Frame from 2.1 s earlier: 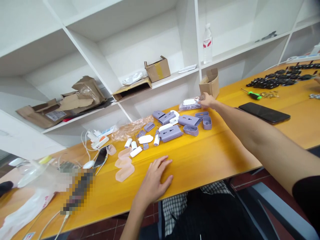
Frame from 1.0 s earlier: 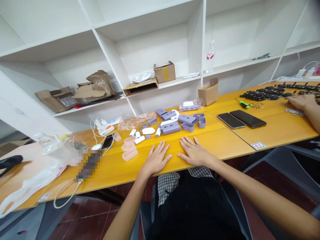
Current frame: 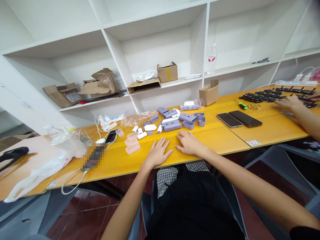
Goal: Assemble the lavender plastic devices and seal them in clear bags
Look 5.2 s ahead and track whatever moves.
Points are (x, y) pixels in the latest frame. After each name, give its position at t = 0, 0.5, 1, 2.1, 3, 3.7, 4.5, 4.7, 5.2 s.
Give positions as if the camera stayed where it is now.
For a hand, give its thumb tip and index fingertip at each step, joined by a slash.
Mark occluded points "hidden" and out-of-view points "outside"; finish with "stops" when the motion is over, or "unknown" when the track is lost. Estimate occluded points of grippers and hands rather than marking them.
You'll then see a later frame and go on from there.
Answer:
lavender plastic device housing: (172, 125) (176, 129) (175, 133) (179, 139) (184, 138) (183, 136) stops
white plastic insert: (160, 129) (160, 129) (160, 128) (164, 131) (168, 135) (171, 135) (167, 133) (169, 134) (170, 136)
left hand: (172, 151)/(170, 141) (172, 151)/(170, 142) (159, 133)/(163, 126) (166, 138)/(163, 128) (168, 142)/(166, 132) (171, 144)/(168, 127) (168, 142)/(166, 127) (169, 144)/(167, 128) (170, 145)/(169, 130)
right hand: (176, 145)/(176, 136) (179, 142)/(178, 137) (177, 139)/(177, 130) (188, 137)/(180, 138) (186, 146)/(182, 133) (186, 143)/(179, 132) (185, 142)/(181, 126) stops

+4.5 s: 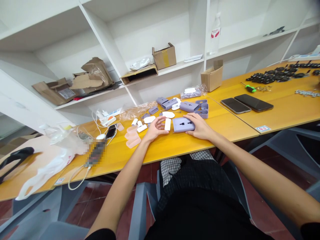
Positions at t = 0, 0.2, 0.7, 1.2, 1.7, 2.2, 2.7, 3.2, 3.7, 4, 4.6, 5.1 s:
white plastic insert: (167, 125) (169, 126) (170, 127) (170, 127) (170, 127) (171, 128) (172, 130) stops
left hand: (169, 133)/(165, 118) (170, 135)/(167, 119) (171, 137)/(169, 121) (172, 136)/(170, 123) (172, 136)/(168, 123) (174, 136)/(170, 125) (175, 136)/(175, 126) (175, 138)/(174, 127) (173, 139)/(174, 126) (174, 138)/(173, 129) stops

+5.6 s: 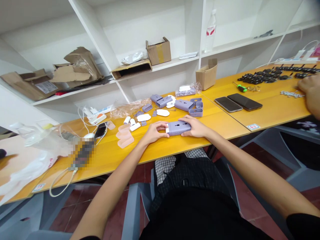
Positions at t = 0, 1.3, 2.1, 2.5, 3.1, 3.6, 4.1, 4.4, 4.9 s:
left hand: (170, 137)/(167, 129) (169, 135)/(167, 126) (168, 138)/(169, 127) (169, 140)/(171, 125) (168, 139)/(172, 125) (168, 138)/(172, 128) stops

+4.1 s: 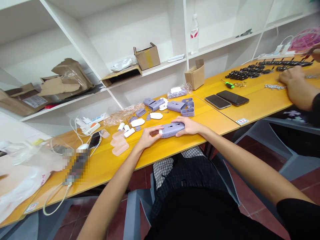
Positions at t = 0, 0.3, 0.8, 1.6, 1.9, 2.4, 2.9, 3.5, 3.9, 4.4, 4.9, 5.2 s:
left hand: (163, 135)/(164, 129) (164, 134)/(164, 129) (165, 138)/(164, 131) (163, 137)/(161, 128) (163, 135)/(160, 128) (163, 135)/(161, 128) (161, 132)/(162, 127) (154, 132)/(158, 126) (155, 132)/(158, 128) (156, 133)/(160, 127) (148, 130)/(151, 126) (120, 148)/(118, 144)
right hand: (176, 137)/(169, 123) (176, 137)/(170, 123) (176, 138)/(169, 124) (173, 132)/(169, 121) (173, 131)/(169, 122) (173, 131)/(170, 122) (175, 137)/(169, 123) (175, 137)/(169, 123) (174, 133)/(174, 117) (174, 132)/(173, 118) (175, 129)/(175, 112) (175, 135)/(172, 119)

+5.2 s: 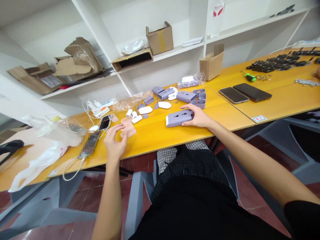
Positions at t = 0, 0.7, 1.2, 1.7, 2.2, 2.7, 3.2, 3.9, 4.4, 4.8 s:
translucent pink cap: (129, 133) (140, 127) (161, 120) (154, 110) (155, 115) (162, 119) stops
left hand: (128, 132)/(126, 128) (140, 132)/(135, 122) (164, 127)/(165, 117) (162, 118)/(159, 107) (162, 121)/(157, 107) (166, 127)/(165, 112) (167, 128)/(167, 114) (167, 128)/(168, 113) (167, 129)/(167, 112) (167, 127)/(169, 120)
right hand: (182, 125)/(180, 109) (181, 127)/(178, 116) stops

